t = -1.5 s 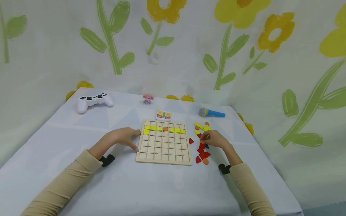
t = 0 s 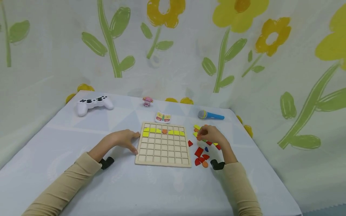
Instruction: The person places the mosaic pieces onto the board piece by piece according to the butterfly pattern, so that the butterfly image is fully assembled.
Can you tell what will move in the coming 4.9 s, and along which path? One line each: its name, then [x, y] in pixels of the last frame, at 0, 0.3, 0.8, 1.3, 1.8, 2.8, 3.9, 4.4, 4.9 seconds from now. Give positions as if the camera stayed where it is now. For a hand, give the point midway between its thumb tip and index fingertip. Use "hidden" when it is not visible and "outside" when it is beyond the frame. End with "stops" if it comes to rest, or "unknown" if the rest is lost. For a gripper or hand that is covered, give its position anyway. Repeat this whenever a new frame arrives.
orange round mosaic piece: [199, 138] [181, 132] [159, 134] [152, 134] stops
yellow square mosaic piece: [196, 134] [196, 134] [196, 134] [196, 134] [196, 134] [196, 134] [193, 131] [170, 134] [159, 135]
right hand: [196, 138] [179, 132] [157, 133] [150, 133] [158, 133] [195, 135] [191, 130] [170, 133] [160, 133]

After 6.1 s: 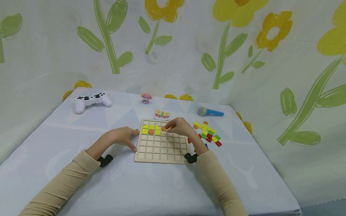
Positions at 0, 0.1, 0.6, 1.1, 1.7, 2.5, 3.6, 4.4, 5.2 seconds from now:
green square mosaic piece: [204, 136] [204, 136] [204, 136] [204, 136] [203, 138] [184, 134] [164, 133] stops
right hand: [165, 131] [169, 131] [193, 136] [202, 138] [202, 139] [184, 132] [164, 131] [164, 132] [185, 133]

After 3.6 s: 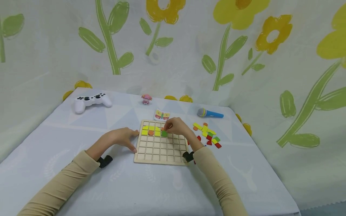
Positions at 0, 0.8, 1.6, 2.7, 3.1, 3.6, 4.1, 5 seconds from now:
yellow square mosaic piece: hidden hidden hidden [206, 134] [204, 134] [199, 132] [178, 131] [170, 135]
right hand: [164, 132] [164, 133] [184, 134] [206, 135] [204, 134] [199, 132] [178, 130] [170, 134]

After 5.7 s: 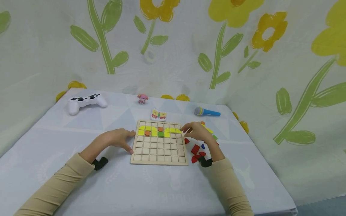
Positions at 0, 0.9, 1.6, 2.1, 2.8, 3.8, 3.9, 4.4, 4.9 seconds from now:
orange round mosaic piece: hidden [202, 162] [200, 151] [178, 138] [173, 135] stops
right hand: [182, 134] [201, 163] [198, 151] [176, 137] [172, 133] [199, 129] [199, 130] [200, 132] [197, 132]

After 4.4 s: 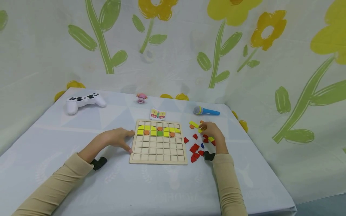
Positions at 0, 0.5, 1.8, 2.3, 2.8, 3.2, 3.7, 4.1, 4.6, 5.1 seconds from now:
yellow square mosaic piece: [201, 130] [198, 130] [179, 135] stops
yellow quarter-circle mosaic piece: [208, 130] [208, 130] [208, 130] [208, 130] [208, 130] [208, 130] [209, 130] [209, 132] [208, 129] [183, 129]
right hand: [199, 131] [196, 131] [178, 133] [178, 134] [189, 125] [204, 123] [210, 131] [210, 134] [208, 129] [181, 127]

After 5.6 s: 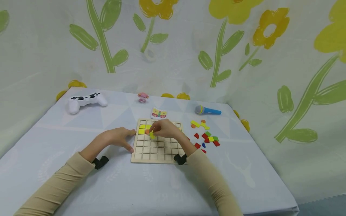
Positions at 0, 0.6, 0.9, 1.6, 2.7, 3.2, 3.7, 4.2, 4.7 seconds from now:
yellow quarter-circle mosaic piece: [152, 136] [141, 136] stops
yellow square mosaic piece: [197, 125] [197, 125] [197, 125] [197, 125] [197, 125] [197, 125] [196, 125] [198, 127] [189, 129]
right hand: [150, 134] [139, 135] [139, 137] [140, 137] [184, 128] [199, 126] [196, 126] [198, 125] [189, 128]

